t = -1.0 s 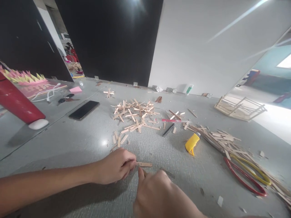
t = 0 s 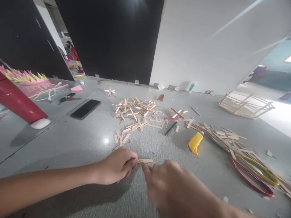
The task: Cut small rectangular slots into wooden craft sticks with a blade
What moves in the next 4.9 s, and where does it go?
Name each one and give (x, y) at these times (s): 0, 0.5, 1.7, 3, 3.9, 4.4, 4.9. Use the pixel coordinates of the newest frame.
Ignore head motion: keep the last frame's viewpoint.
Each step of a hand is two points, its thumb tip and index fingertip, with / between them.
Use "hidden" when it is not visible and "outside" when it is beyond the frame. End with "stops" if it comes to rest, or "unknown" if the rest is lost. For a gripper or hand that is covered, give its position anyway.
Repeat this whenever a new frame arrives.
slim yellow and black utility knife: (151, 168) (151, 170) (154, 176) (165, 172) (163, 166) (159, 165) (158, 165)
right hand: (155, 182)/(156, 188) (158, 183)/(151, 177) (165, 184)/(151, 170) (171, 181)/(156, 168) (168, 174)/(154, 165) (161, 173)/(150, 161) (159, 176)/(148, 164)

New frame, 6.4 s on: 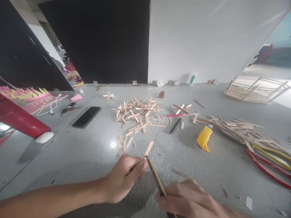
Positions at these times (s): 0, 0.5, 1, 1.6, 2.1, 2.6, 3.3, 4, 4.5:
wooden craft stick with rectangular slot: (146, 154) (157, 171) (153, 162) (150, 158) (145, 153) (147, 153) (149, 146) (151, 149) (152, 150)
slim yellow and black utility knife: hidden (207, 191) (186, 190) (164, 190) (165, 173) (163, 158) (163, 151) (165, 152) (163, 152)
left hand: (150, 162)/(137, 180) (165, 182)/(150, 208) (159, 171)/(152, 200) (156, 167)/(153, 194) (151, 160)/(141, 177) (147, 162)/(149, 161) (146, 162)/(150, 153) (146, 161)/(151, 150) (146, 162)/(153, 152)

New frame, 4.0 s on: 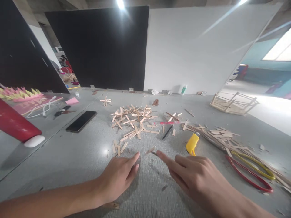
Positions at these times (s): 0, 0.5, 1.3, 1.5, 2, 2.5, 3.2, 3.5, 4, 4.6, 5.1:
wooden craft stick with rectangular slot: (145, 154) (146, 155) (142, 155) (141, 154) (143, 153) (140, 153) (139, 156) (139, 155) (140, 162) (139, 161) (137, 158)
slim yellow and black utility knife: (158, 156) (155, 156) (151, 155) (152, 154) (152, 156) (147, 158) (155, 169) (155, 168) (152, 179) (149, 175) (152, 166)
left hand: (139, 166)/(145, 155) (139, 167)/(147, 156) (138, 165)/(144, 153) (138, 165)/(144, 153) (137, 165)/(143, 149) (139, 161)/(145, 147) (136, 162)/(133, 174) (136, 163)/(134, 175) (139, 168)/(135, 182) stops
right hand: (176, 170)/(161, 154) (170, 166)/(158, 154) (165, 170)/(155, 156) (165, 168)/(155, 155) (164, 167)/(154, 153) (161, 171)/(149, 158) (162, 179)/(148, 162) (163, 179)/(148, 162) (156, 188)/(148, 170) (156, 185)/(147, 168) (155, 173)/(144, 161)

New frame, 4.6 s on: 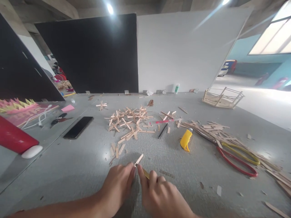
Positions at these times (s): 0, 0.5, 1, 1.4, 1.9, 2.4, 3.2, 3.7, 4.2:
slim yellow and black utility knife: (147, 174) (150, 166) (150, 156) (146, 173) (147, 155) (142, 173) (142, 175) (140, 164) (142, 163)
left hand: (136, 169)/(135, 183) (135, 168)/(134, 182) (134, 170)/(132, 184) (134, 170)/(132, 183) (135, 172)/(135, 185) (133, 175)/(132, 185) (136, 174)/(136, 184) (134, 170)/(135, 182) (134, 166)/(133, 179)
right hand: (154, 183)/(145, 167) (153, 172)/(142, 161) (155, 159)/(141, 158) (151, 179)/(142, 163) (154, 157)/(141, 159) (147, 181)/(140, 166) (142, 178)/(146, 191) (141, 170)/(147, 179) (144, 170)/(152, 176)

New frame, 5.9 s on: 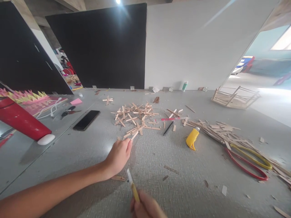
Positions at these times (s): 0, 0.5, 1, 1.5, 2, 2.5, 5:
wooden craft stick with rectangular slot: (132, 138) (132, 141) (135, 156) (151, 179) (151, 180) (151, 183) (159, 184)
slim yellow and black utility knife: (135, 193) (166, 147) (165, 154) (171, 165) (172, 164) (167, 167) (176, 157)
left hand: (135, 145)/(134, 155) (130, 149)/(136, 159) (131, 166)/(140, 180) (147, 185)/(143, 211) (143, 181)/(146, 190) (147, 182)/(151, 192) (164, 193)/(166, 196)
right hand: (135, 184)/(138, 199) (168, 150)/(168, 163) (166, 157)/(165, 161) (164, 170)/(163, 173) (160, 168)/(165, 185) (154, 172)/(163, 186) (164, 162)/(167, 182)

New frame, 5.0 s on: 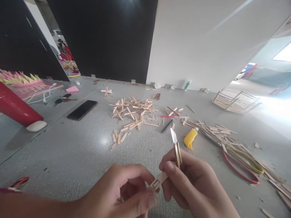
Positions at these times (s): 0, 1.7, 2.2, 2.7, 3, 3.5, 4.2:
wooden craft stick with rectangular slot: (157, 183) hidden hidden (152, 154) (143, 164) stops
slim yellow and black utility knife: (178, 156) hidden hidden hidden (152, 167) stops

